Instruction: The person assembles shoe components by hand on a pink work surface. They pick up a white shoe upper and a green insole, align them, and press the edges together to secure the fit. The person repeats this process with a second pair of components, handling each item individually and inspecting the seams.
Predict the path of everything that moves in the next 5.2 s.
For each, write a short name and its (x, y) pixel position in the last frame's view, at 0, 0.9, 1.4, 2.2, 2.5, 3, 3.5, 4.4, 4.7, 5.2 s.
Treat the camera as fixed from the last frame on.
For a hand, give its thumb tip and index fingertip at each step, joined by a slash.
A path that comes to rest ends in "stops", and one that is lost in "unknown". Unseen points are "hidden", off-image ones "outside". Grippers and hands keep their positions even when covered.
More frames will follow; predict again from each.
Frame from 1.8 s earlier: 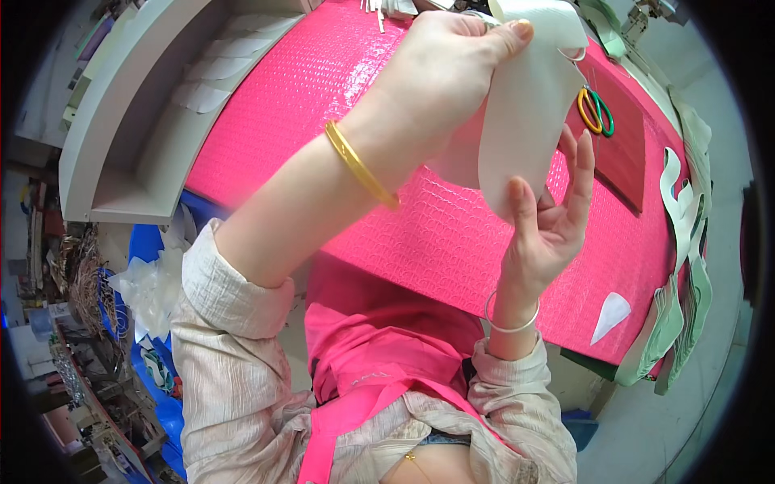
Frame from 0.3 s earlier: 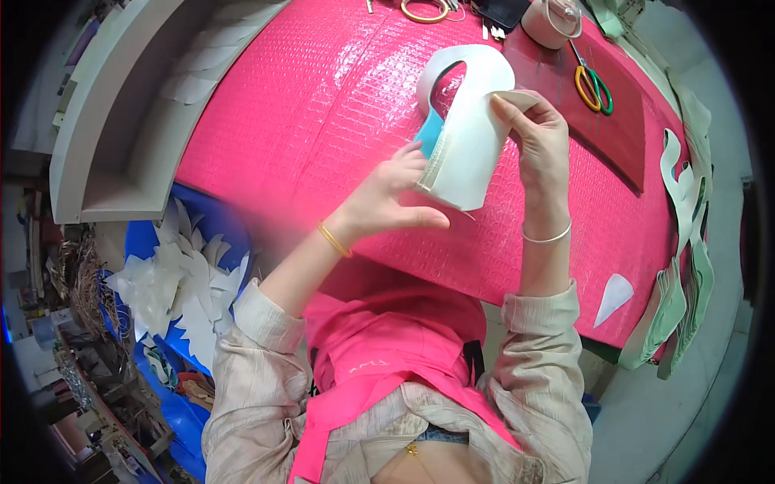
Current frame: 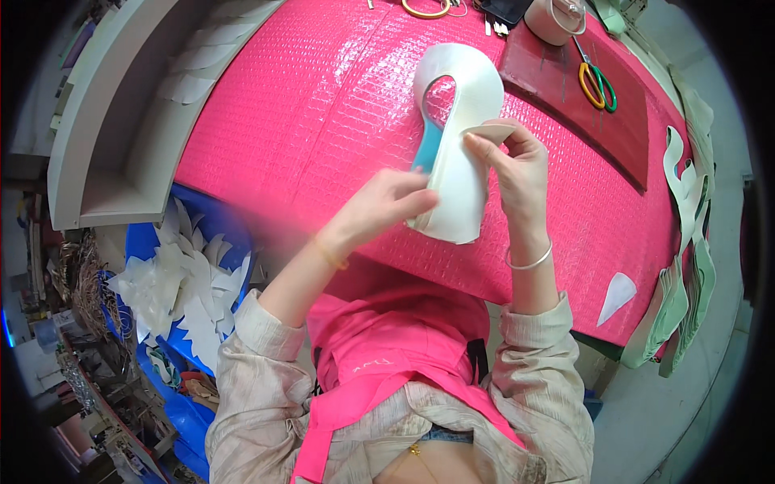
white shoe upper with green and blue lining: (463, 145) (490, 150) (460, 118) (458, 105) (477, 118) (429, 117) (380, 97) (474, 190) (503, 122) (469, 119)
left hand: (447, 201)/(450, 195) (457, 213)/(460, 195) (405, 71)/(439, 91) (500, 209)/(491, 188) (505, 221)/(490, 211) (420, 189)/(431, 171) (397, 137)/(309, 111) (376, 152)/(488, 177) (381, 142)/(499, 100) (363, 23)/(426, 41)
right hand: (470, 137)/(474, 126) (522, 90)/(512, 94) (458, 175)/(455, 176) (539, 121)/(492, 131) (557, 127)/(513, 127) (443, 182)/(434, 130) (363, 157)/(368, 118) (480, 41)/(480, 61) (455, 81)/(454, 90) (555, 34)/(537, 27)

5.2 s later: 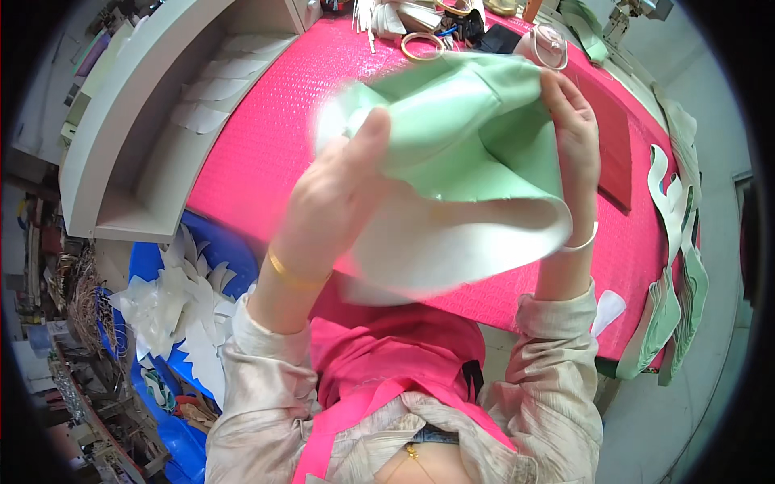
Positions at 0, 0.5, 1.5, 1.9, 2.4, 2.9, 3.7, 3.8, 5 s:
white shoe upper with green and blue lining: (454, 163) (462, 164) (387, 192) (391, 210) (388, 198) (390, 173) (370, 186) (372, 180) (374, 191)
left hand: (373, 90)/(420, 100) (416, 191)/(450, 180) (371, 260)/(338, 227) (446, 269)/(448, 238) (425, 235)/(431, 228) (426, 210)/(428, 204) (412, 219)/(403, 218) (409, 215)/(401, 211) (431, 241)/(434, 218)
right hand: (525, 84)/(511, 78) (491, 95)/(486, 115) (481, 215)/(479, 200) (422, 232)/(404, 210) (484, 222)/(471, 206) (479, 198)/(472, 191) (445, 212)/(445, 201) (440, 213)/(443, 201) (454, 198)/(454, 193)

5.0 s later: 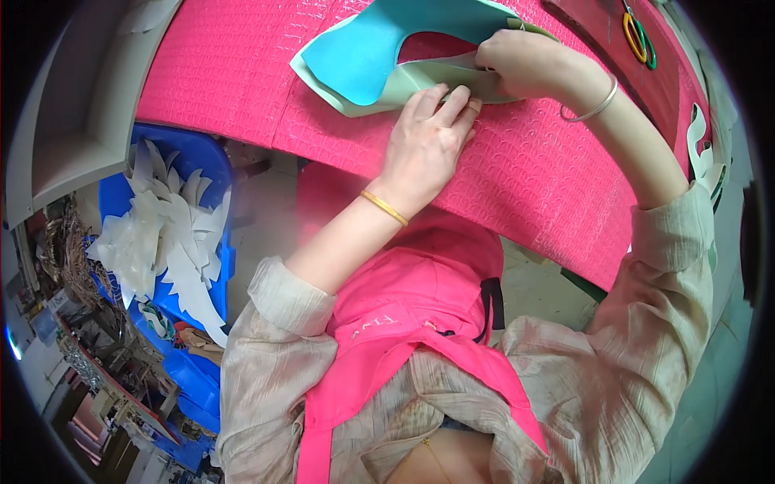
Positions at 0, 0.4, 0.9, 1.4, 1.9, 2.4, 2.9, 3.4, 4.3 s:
white shoe upper with green and blue lining: (387, 58) (398, 53) (410, 47) (549, 43) (510, 41) (533, 37) (470, 33) (467, 33) (466, 41)
left hand: (468, 130)/(476, 100) (493, 132)/(498, 99) (517, 126)/(522, 90) (527, 109)/(521, 106) (520, 110)/(526, 90) (541, 106)/(544, 91) (423, 129)/(416, 128) (424, 128)/(421, 126) (452, 141)/(463, 112)
right hand: (500, 80)/(499, 73) (508, 86)/(506, 72) (519, 69)/(507, 54) (569, 90)/(556, 57) (540, 67)/(544, 57) (554, 71)/(554, 58) (507, 113)/(502, 98) (466, 95)/(459, 72) (472, 91)/(473, 77)

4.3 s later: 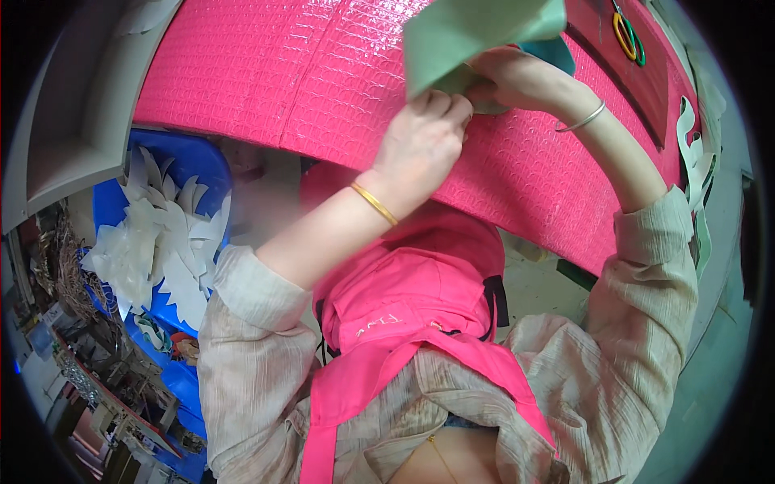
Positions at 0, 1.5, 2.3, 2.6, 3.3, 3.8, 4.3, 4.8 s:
white shoe upper with green and blue lining: (466, 42) (472, 56) (479, 54) (476, 54) (476, 50) (499, 48) (510, 79) (515, 89)
left hand: (455, 139)/(465, 111) (465, 149)/(472, 111) (493, 143)/(491, 103) (493, 143)/(492, 104) (524, 145)/(512, 102) (413, 122)/(408, 110) (484, 171)/(497, 141) (505, 189)/(517, 141)
right hand: (472, 91)/(472, 77) (464, 89)/(454, 73) (501, 81)/(489, 66) (499, 76)/(489, 58) (504, 76)/(482, 53) (437, 126)/(426, 76) (564, 183)/(563, 162) (560, 196)/(561, 174)

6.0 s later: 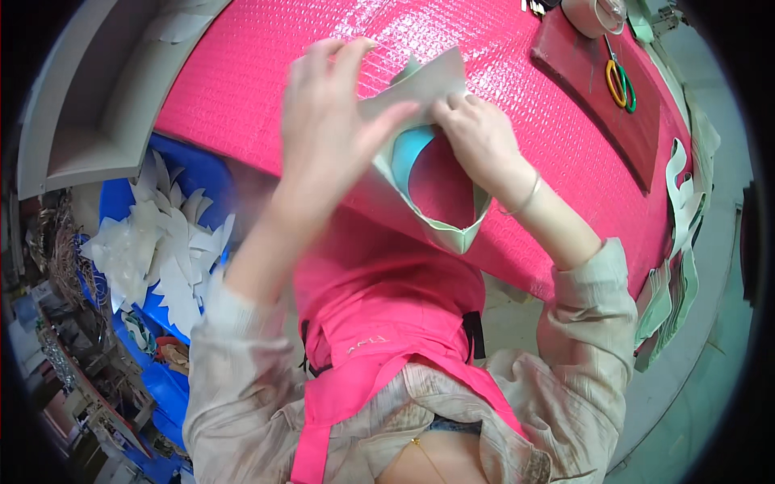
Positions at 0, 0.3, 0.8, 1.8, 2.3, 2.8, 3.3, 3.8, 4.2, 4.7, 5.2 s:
white shoe upper with green and blue lining: (418, 133) (457, 148) (483, 190) (458, 152) (459, 182) (453, 194) (452, 189) (464, 193) (453, 183) (453, 182) (446, 190)
left hand: (404, 144)/(391, 122) (443, 81)/(423, 68) (461, 81)/(436, 67) (423, 134)/(412, 113) (448, 260)/(445, 255) (452, 244)/(448, 230) (448, 237)/(446, 204) (445, 213)/(447, 180) (437, 191)/(441, 169) (442, 115)/(440, 103) (433, 221)/(436, 182)
right hand: (450, 125)/(448, 118) (499, 182)/(498, 168) (519, 154)/(512, 145) (495, 174)/(501, 126) (506, 127)/(503, 104) (460, 183)/(449, 177) (437, 162)/(424, 150) (444, 151)/(436, 139) (465, 140)/(457, 132) (475, 173)/(474, 164) (440, 146)/(432, 132)

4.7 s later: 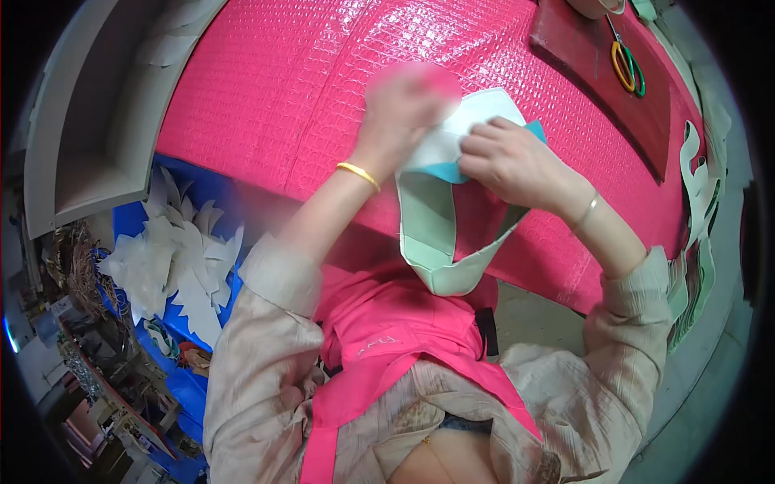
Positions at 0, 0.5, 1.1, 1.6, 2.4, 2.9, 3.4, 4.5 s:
white shoe upper with green and blue lining: (454, 188) (448, 195) (453, 186) (461, 192) (462, 177) (493, 192) (491, 206) (500, 206)
left hand: (438, 116)/(436, 104) (437, 227)/(437, 188) (442, 195)/(444, 161) (453, 177)/(458, 144) (449, 210)/(468, 183) (477, 216)/(483, 181) (468, 201)/(474, 166) (498, 174)/(501, 151)
right hand: (477, 176)/(475, 168) (439, 150)/(430, 134) (454, 135)/(440, 113) (469, 137)/(462, 109) (496, 141)/(492, 132) (483, 145)/(475, 126) (475, 136)/(470, 117) (515, 120)/(508, 105)

